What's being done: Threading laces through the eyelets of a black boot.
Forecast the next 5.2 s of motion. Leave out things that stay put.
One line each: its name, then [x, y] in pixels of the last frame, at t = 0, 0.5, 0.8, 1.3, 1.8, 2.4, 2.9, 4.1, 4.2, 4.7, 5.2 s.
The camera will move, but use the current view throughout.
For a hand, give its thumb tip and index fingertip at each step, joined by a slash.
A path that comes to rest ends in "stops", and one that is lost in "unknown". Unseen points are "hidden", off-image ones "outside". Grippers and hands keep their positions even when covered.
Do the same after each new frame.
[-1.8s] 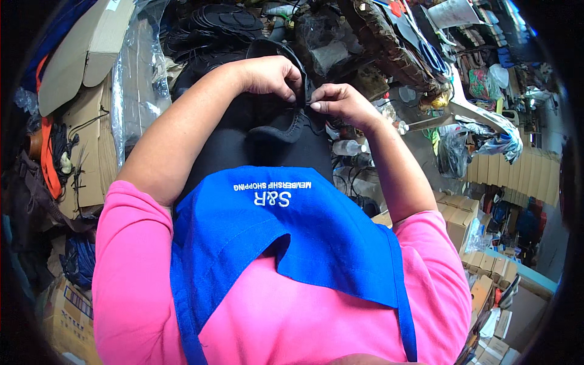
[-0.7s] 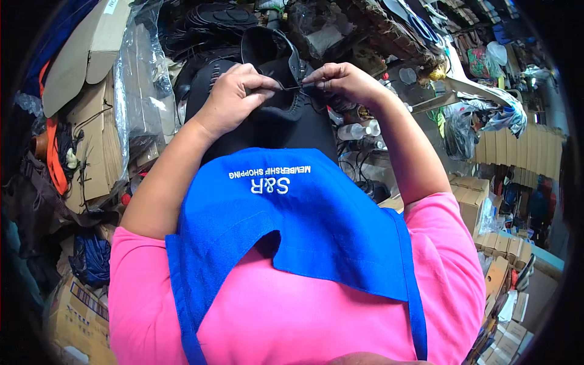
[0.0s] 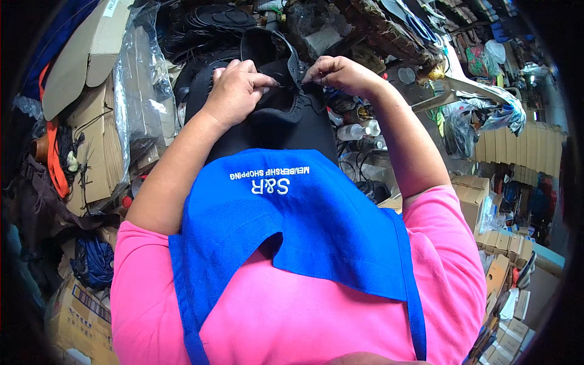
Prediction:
thin black lace with needle tips: [293, 87] [294, 88] [294, 87] [291, 86] [291, 85] [292, 85] [289, 85] [290, 88] [296, 82] [303, 80] [292, 79]
left hand: [261, 91]/[270, 84] [272, 100]/[275, 93] [276, 95]/[277, 89] [270, 99]/[271, 85] [269, 88]/[258, 89] [268, 87]/[265, 78] [263, 94]/[265, 84] [273, 90]/[274, 85] [266, 90]/[266, 84] [276, 91]/[280, 82] [272, 94]/[274, 88]
right hand: [316, 85]/[305, 83] [316, 90]/[303, 83] [315, 89]/[302, 83] [309, 91]/[299, 83] [311, 90]/[297, 81] [310, 93]/[298, 83] [306, 91]/[295, 82] [298, 88]/[302, 84] [313, 79]/[317, 79] [322, 93]/[324, 94] [311, 83]/[307, 79]

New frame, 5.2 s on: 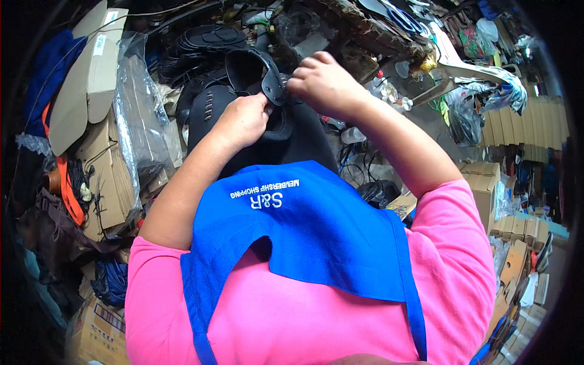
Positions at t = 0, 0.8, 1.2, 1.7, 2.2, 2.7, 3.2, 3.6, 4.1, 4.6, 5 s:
black leather boot upper: [267, 91] [263, 94] [266, 95] [270, 94] [273, 94] [273, 93] [271, 91] [271, 91] [263, 93] [275, 95] [277, 99]
thin black lace with needle tips: [285, 93] [286, 90] [291, 99] [292, 96] [290, 100] [286, 101] [286, 99] [286, 98] [287, 96] [296, 99] [291, 102]
left hand: [268, 109]/[270, 103] [199, 90]/[202, 91] [162, 120]/[163, 125] [269, 99]/[272, 76] [278, 99]/[281, 89] [274, 103]/[280, 95] [270, 101]/[275, 94] [274, 102]/[282, 94] [203, 103]/[203, 89] [275, 92]/[274, 77] [278, 96]/[284, 87]
right hand: [303, 95]/[299, 91] [333, 49]/[322, 52] [380, 72]/[375, 75] [300, 99]/[294, 91] [298, 104]/[294, 99] [307, 111]/[294, 106] [291, 100]/[289, 99] [295, 101]/[289, 97] [360, 75]/[347, 84] [301, 104]/[300, 95] [306, 109]/[299, 99]

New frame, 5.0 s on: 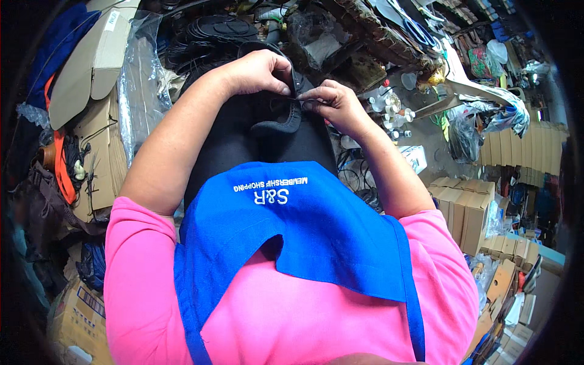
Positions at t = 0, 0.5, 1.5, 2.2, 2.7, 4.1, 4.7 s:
thin black lace with needle tips: [296, 99] [298, 101] [302, 97] [313, 93] [319, 96] [297, 97] [306, 99]
left hand: [283, 93]/[290, 84] [282, 94]/[289, 89] [293, 88]/[296, 87] [292, 88]/[295, 88] [312, 81]/[297, 88] [287, 91]/[293, 87] [286, 91]/[292, 87]
right hand: [309, 108]/[303, 97] [316, 108]/[304, 98] [315, 106]/[316, 96] [343, 102]/[345, 97] [353, 100]/[346, 94] [319, 111]/[306, 98] [322, 104]/[315, 98]

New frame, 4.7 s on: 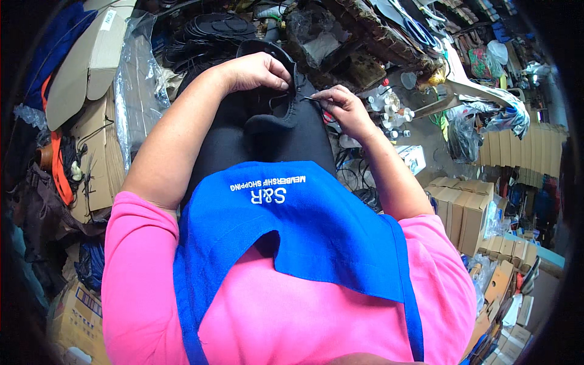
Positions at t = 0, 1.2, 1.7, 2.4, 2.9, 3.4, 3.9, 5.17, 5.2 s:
black leather boot upper: [279, 92] [279, 92] [277, 92] [277, 92] [276, 91] [272, 87] [267, 87] [275, 93] [275, 93]
thin black lace with needle tips: [305, 99] [299, 97] [294, 97] [283, 100] [290, 95] [298, 89] [291, 91] [290, 106] [291, 107]
left hand: [284, 91]/[290, 87] [284, 90]/[290, 87] [280, 90]/[290, 85] [277, 93]/[286, 90] [267, 89]/[275, 85] [248, 55]/[260, 50] [209, 90]/[194, 89] [279, 100]/[283, 91] [279, 100]/[283, 90]
right hand: [321, 103]/[313, 97] [312, 102]/[305, 97] [312, 109]/[303, 99] [307, 105]/[299, 99] [299, 88]/[300, 90] [307, 96]/[309, 92] [312, 95]/[314, 95] [295, 112]/[302, 109] [297, 113]/[302, 110]

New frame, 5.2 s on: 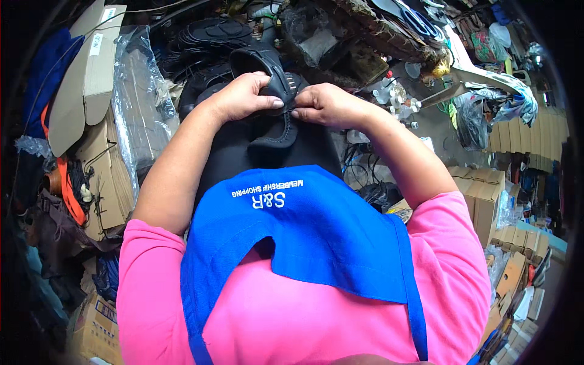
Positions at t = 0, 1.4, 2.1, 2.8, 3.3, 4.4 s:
left hand: [278, 105]/[281, 94] [246, 112]/[267, 94] [260, 104]/[267, 98] [256, 105]/[263, 97] [257, 105]/[264, 98] [278, 107]/[282, 93]
right hand: [297, 118]/[302, 113] [307, 110]/[283, 76] [310, 107]/[282, 78] [305, 109]/[296, 83] [299, 110]/[292, 98] [288, 103]/[289, 99]

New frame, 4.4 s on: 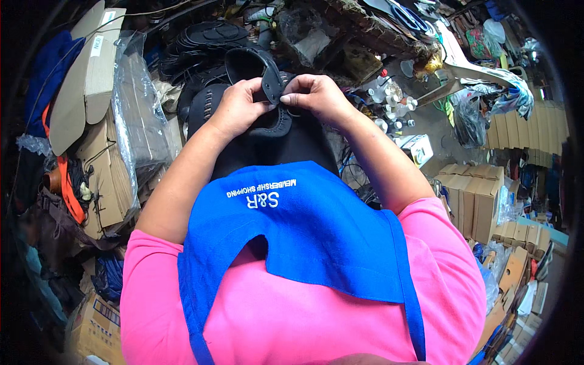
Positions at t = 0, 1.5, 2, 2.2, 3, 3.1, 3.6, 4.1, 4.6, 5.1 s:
black leather boot upper: [263, 93] [259, 91] [259, 93] [259, 93] [259, 93] [259, 93] [259, 93] [272, 96] [284, 86] [232, 93]
thin black lace with needle tips: [287, 106] [265, 97] [265, 89] [261, 85] [280, 93] [289, 96] [295, 111] [310, 100] [295, 95] [260, 86]
left hand: [274, 105]/[278, 91] [235, 114]/[234, 107] [210, 102]/[210, 98] [248, 99]/[251, 81] [230, 110]/[223, 105] [219, 123]/[207, 120] [162, 125]/[166, 114] [249, 70]/[272, 72] [271, 63]/[276, 13] [202, 77]/[202, 46]
right hand: [284, 101]/[285, 98] [307, 72]/[292, 76] [279, 87]/[279, 87] [274, 83]/[268, 85] [319, 79]/[308, 79] [324, 99]/[329, 96] [339, 104]/[334, 113] [363, 111]/[356, 114] [289, 74]/[304, 55] [302, 123]/[294, 123]

